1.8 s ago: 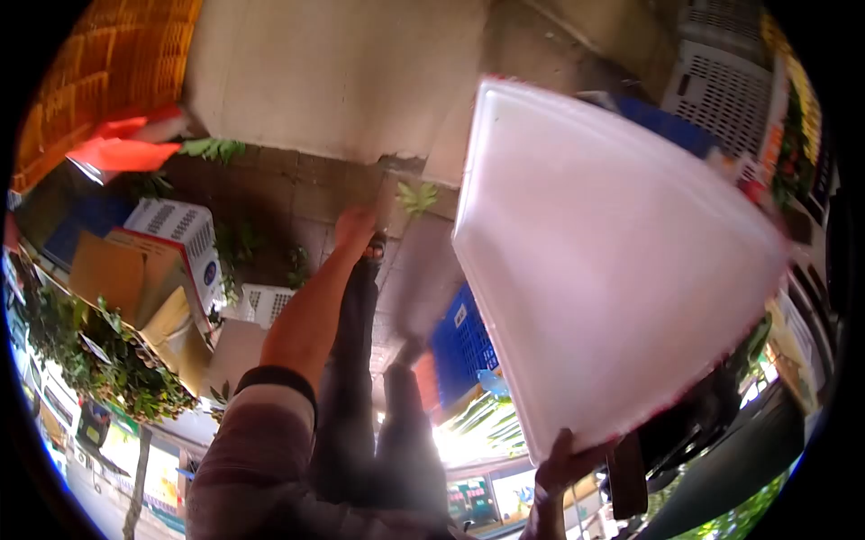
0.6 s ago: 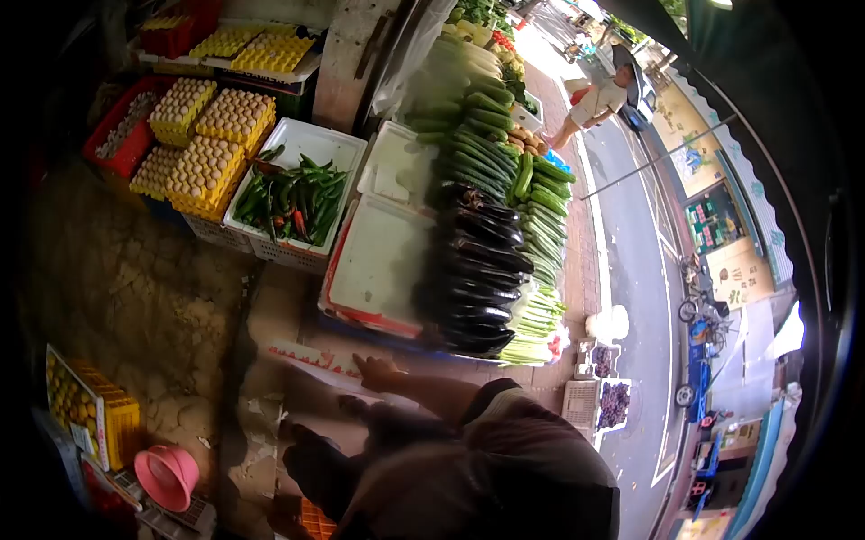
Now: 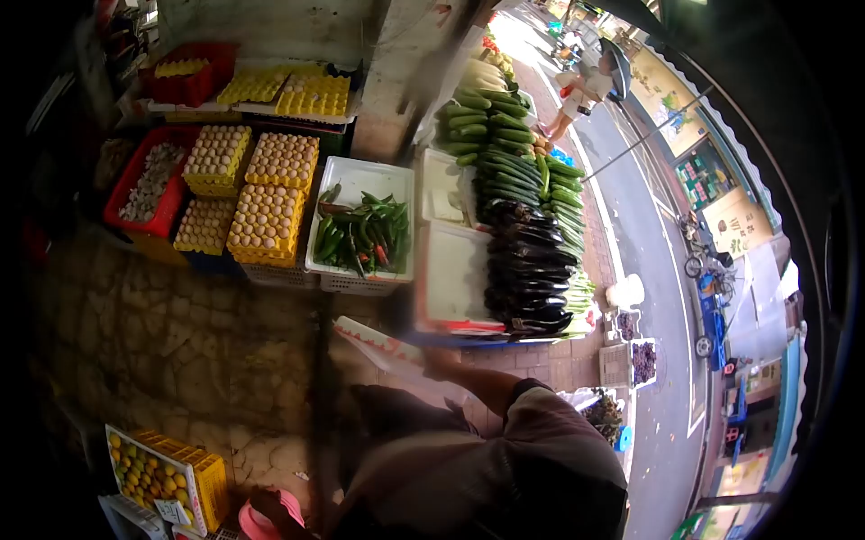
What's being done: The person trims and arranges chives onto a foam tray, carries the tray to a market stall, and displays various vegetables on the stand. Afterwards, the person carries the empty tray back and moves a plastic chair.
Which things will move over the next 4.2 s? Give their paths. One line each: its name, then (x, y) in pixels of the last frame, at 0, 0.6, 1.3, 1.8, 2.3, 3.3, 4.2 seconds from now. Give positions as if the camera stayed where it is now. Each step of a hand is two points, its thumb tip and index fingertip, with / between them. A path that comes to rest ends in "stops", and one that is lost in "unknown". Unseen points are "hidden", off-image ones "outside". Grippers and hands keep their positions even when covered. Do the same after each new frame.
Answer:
white foam tray with red-taped edge: (392, 359) (212, 336) (73, 266) (38, 215) (38, 169) hidden hidden
left hand: (268, 456)/(272, 455) (282, 480)/(267, 483) (122, 429)/(127, 429) (72, 374)/(75, 375) (28, 300)/(28, 300) unknown
right hand: (428, 371)/(423, 346) (247, 331)/(240, 305) (85, 259)/(86, 246) (45, 206)/(49, 200) (47, 158)/(51, 156) unknown

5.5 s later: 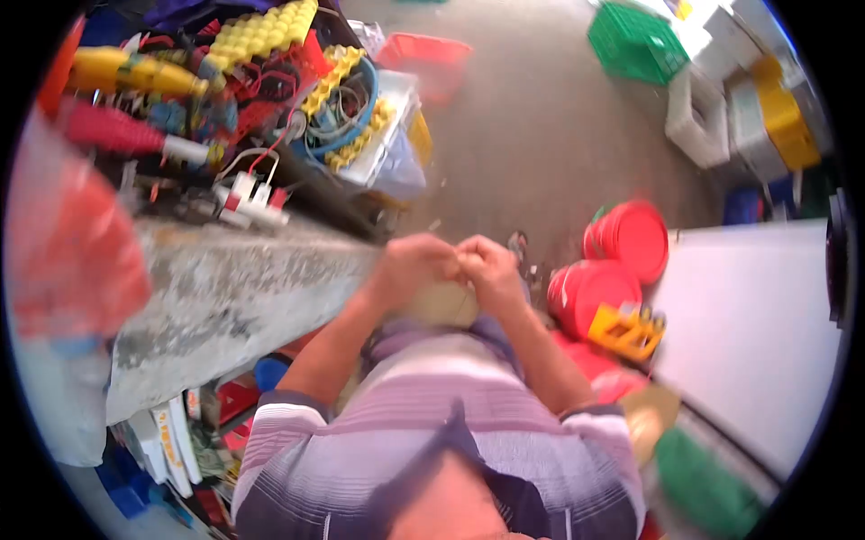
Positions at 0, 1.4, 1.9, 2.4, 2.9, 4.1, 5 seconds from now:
left hand: (450, 267)/(453, 259) outside unknown
right hand: (461, 262)/(455, 261) outside unknown

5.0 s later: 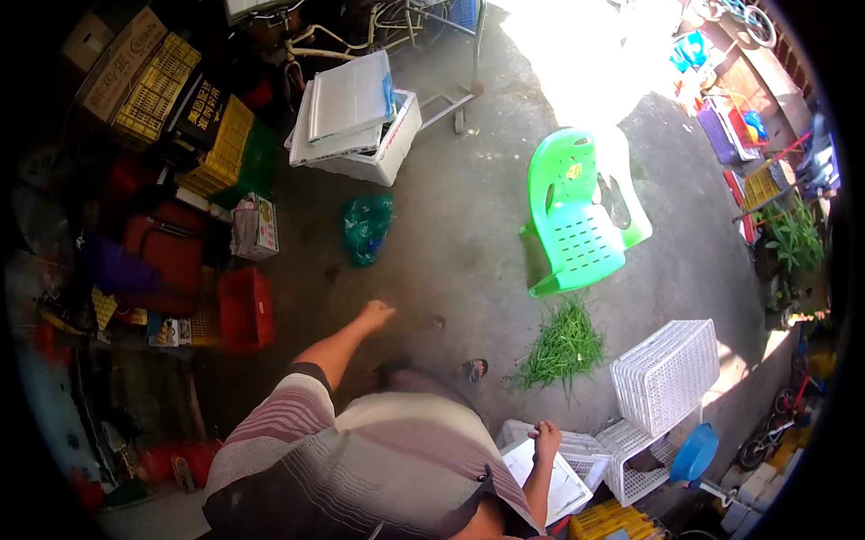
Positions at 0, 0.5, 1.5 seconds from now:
green plastic chair: (582, 216) (582, 216) (603, 192)
left hand: (395, 309)/(389, 313) (371, 301)/(371, 305) (558, 140)/(543, 132)
right hand: (541, 422)/(540, 419) (491, 414)/(480, 413) (588, 372)/(581, 376)

